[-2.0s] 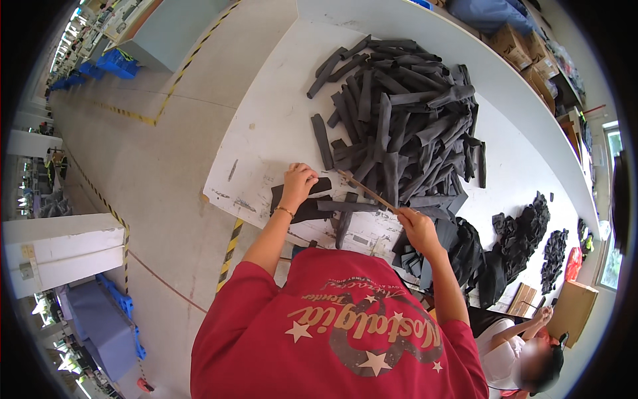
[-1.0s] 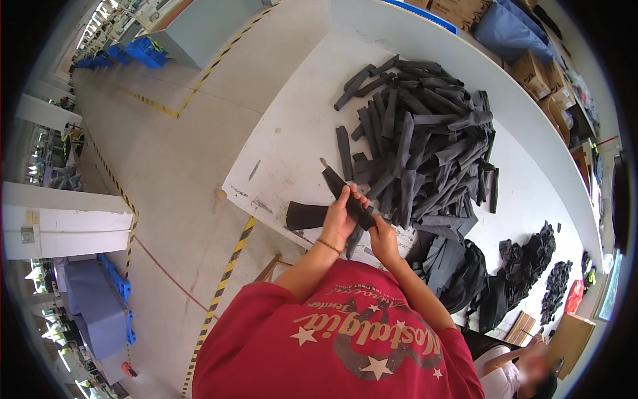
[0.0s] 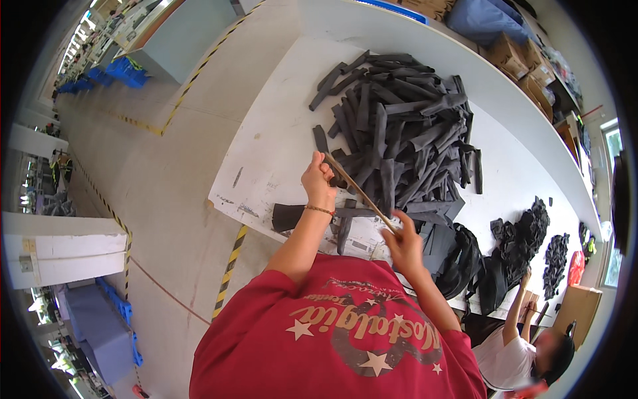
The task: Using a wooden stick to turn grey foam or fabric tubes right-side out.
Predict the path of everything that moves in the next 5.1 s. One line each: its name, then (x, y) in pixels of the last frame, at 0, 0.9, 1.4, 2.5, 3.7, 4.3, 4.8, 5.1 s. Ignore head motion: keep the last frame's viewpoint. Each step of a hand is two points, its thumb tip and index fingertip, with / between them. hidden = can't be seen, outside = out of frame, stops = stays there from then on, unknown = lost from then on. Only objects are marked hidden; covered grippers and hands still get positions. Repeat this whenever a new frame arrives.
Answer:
wooden stick: (363, 196) (462, 93) (405, 134) (403, 137) (359, 207) (340, 189) (353, 233) (386, 193)
grey fabric tube: (334, 176) (416, 163) (380, 196) (396, 164) stops
grey fabric tube: (291, 216) (291, 216) (291, 216) (303, 215) (347, 196) (333, 184) (316, 186) (338, 179)
left hand: (315, 150)/(322, 157) (354, 218)/(355, 230) (374, 180)/(375, 178) (311, 211)/(308, 207) (361, 206)/(359, 202) (327, 175)/(339, 178) (287, 143)/(297, 157) (295, 144)/(307, 152)
right hand: (385, 232)/(395, 215) (453, 135)/(449, 129) (385, 185)/(387, 186) (418, 181)/(420, 173) (375, 217)/(371, 204) (358, 220)/(360, 206) (375, 265)/(378, 266) (386, 240)/(392, 236)

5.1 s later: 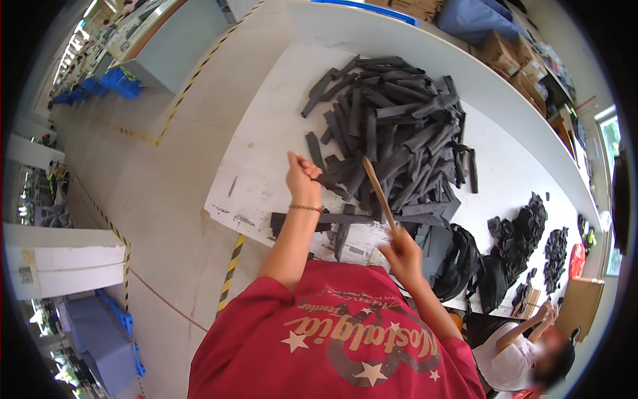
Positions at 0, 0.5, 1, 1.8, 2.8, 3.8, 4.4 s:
wooden stick: (381, 198) (356, 156) (402, 79) (357, 130) (357, 233) (336, 197) (350, 228)
grey fabric tube: (332, 186) (368, 211) (384, 158) (348, 148) stops
grey fabric tube: (297, 223) (297, 223) (297, 223) (299, 222) (304, 218) (331, 195) (333, 202)
left hand: (288, 151)/(300, 159) (380, 202)/(382, 202) (334, 206)/(344, 217) (317, 227)/(315, 221) (312, 217)/(312, 214) (334, 186)/(339, 188) (325, 173)/(333, 181)
right hand: (382, 244)/(388, 240) (377, 190)/(382, 195) (413, 128)/(413, 143) (374, 169)/(383, 158) (389, 249)/(389, 245) (353, 227)/(356, 216) (367, 255)/(368, 261)

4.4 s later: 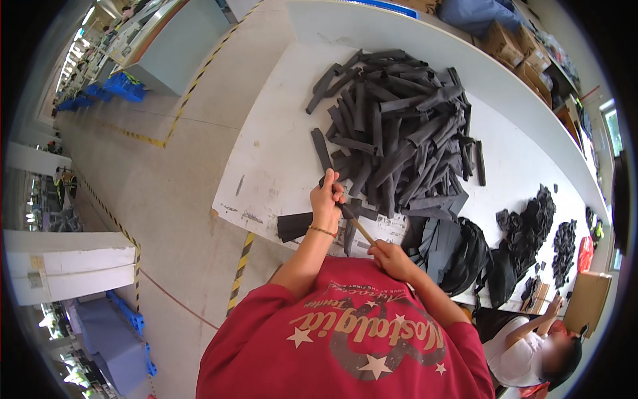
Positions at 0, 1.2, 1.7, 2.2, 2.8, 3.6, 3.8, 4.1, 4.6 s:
wooden stick: (356, 223) (368, 236) (361, 237) (376, 259) (349, 187) (405, 140) (445, 83) (369, 132) (371, 220)
grey fabric tube: (338, 199) (347, 204) (328, 190) (334, 200) (360, 213) (387, 195) (380, 141) hidden hidden
grey fabric tube: (297, 225) (297, 225) (297, 225) (297, 225) (297, 225) (297, 225) (297, 225) (304, 226) (308, 214)
left hand: (329, 169)/(337, 177) (347, 181)/(351, 189) (310, 143)/(319, 151) (305, 135)/(314, 146) (347, 163)/(352, 172) (384, 200)/(387, 207) (366, 230)/(365, 242) (328, 223)/(323, 217) (321, 215)/(319, 211)
right hand: (373, 251)/(374, 256) (379, 262)/(383, 265) (379, 268)/(383, 268) (403, 289)/(400, 299) (369, 226)/(374, 218) (394, 188)/(395, 192) (406, 125)/(406, 127) (388, 170)/(390, 165) (405, 231)/(404, 226)

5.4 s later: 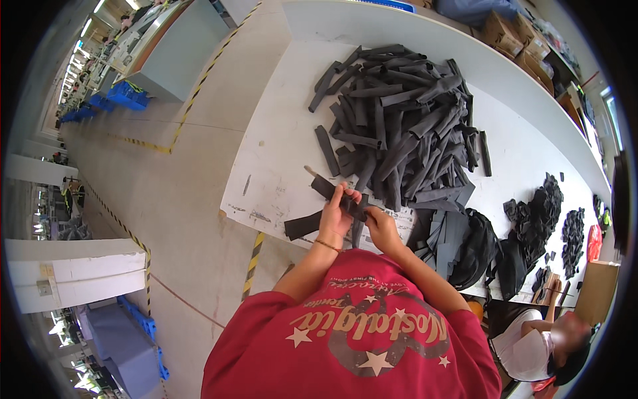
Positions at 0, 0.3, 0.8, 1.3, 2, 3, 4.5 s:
wooden stick: (341, 197) (357, 215) (368, 217) (368, 176) (442, 51) (373, 209) (351, 214)
grey fabric tube: (339, 198) (340, 196) (350, 194) (350, 191) (388, 115) (373, 129) (373, 129)
grey fabric tube: (303, 225) (303, 225) (303, 225) (303, 225) (303, 225) (331, 201) (330, 193)
left hand: (337, 188)/(341, 185) (331, 174)/(334, 178) (340, 174)/(357, 182) (315, 159)/(322, 163) (350, 222)/(351, 230) (332, 207)/(332, 202) (324, 172)/(329, 176)
right hand: (367, 221)/(365, 214) (374, 234)/(374, 236) (387, 242)/(386, 246) (376, 229)/(387, 207) (421, 82)/(420, 98) (407, 218)/(406, 212) (368, 238)/(368, 240)

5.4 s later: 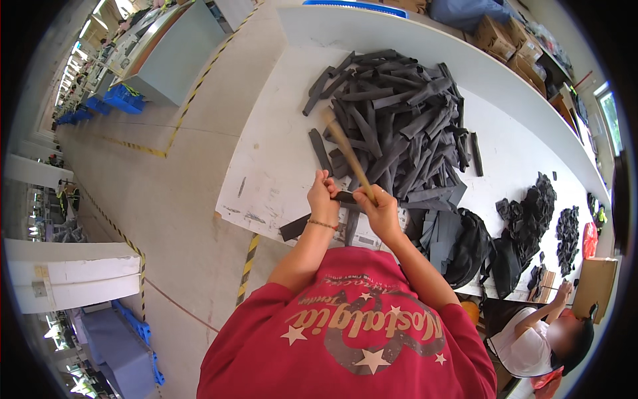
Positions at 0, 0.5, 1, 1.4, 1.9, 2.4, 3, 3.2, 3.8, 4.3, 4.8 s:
wooden stick: (349, 155) (470, 100) (424, 92) (416, 116) (420, 117) (417, 127) (449, 78) (476, 59) (367, 217) (337, 209) (328, 200)
grey fabric tube: (345, 199) (394, 180) (389, 182) (393, 175) (386, 170) (392, 180) (395, 162) (407, 101) (369, 118) stops
grey fabric tube: (296, 227) (296, 227) (296, 227) (296, 227) (296, 227) (296, 227) (296, 227) (296, 227) (305, 219) (337, 205) (324, 202)
left hand: (315, 171)/(324, 171) (373, 208)/(370, 219) (394, 167)/(394, 160) (392, 156)/(394, 160) (381, 159)/(383, 162) (393, 171)/(393, 176) (387, 200)/(385, 210) (369, 234)/(367, 233) (320, 221)/(318, 216) (350, 213)/(349, 205) (322, 188)/(330, 189)
right hand: (358, 196)/(360, 192) (433, 137)/(432, 137) (408, 154)/(409, 148) (406, 165)/(410, 169) (411, 158)/(409, 164) (410, 165)/(407, 170) (425, 118)/(423, 127) (451, 84)/(453, 88) (405, 227)/(401, 223) (365, 222)/(361, 213) (353, 222)/(351, 216)

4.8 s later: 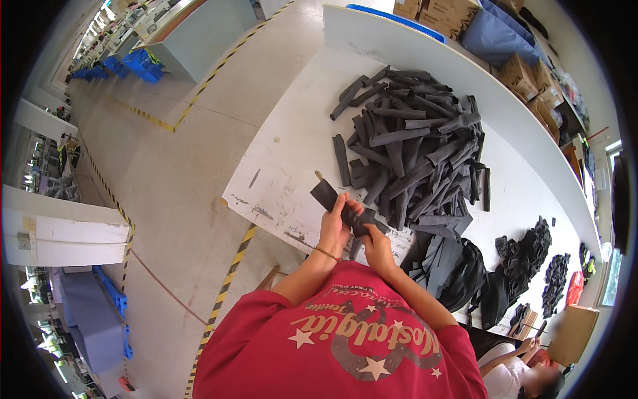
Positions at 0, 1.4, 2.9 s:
wooden stick: (344, 207) (428, 108) (351, 127)
grey fabric tube: (340, 208) (392, 175) (324, 162)
left hand: (342, 194)/(348, 196) (344, 208)/(349, 213) (302, 247)/(305, 247)
right hand: (364, 234)/(363, 227) (414, 149)/(411, 155) (354, 144)/(366, 141)

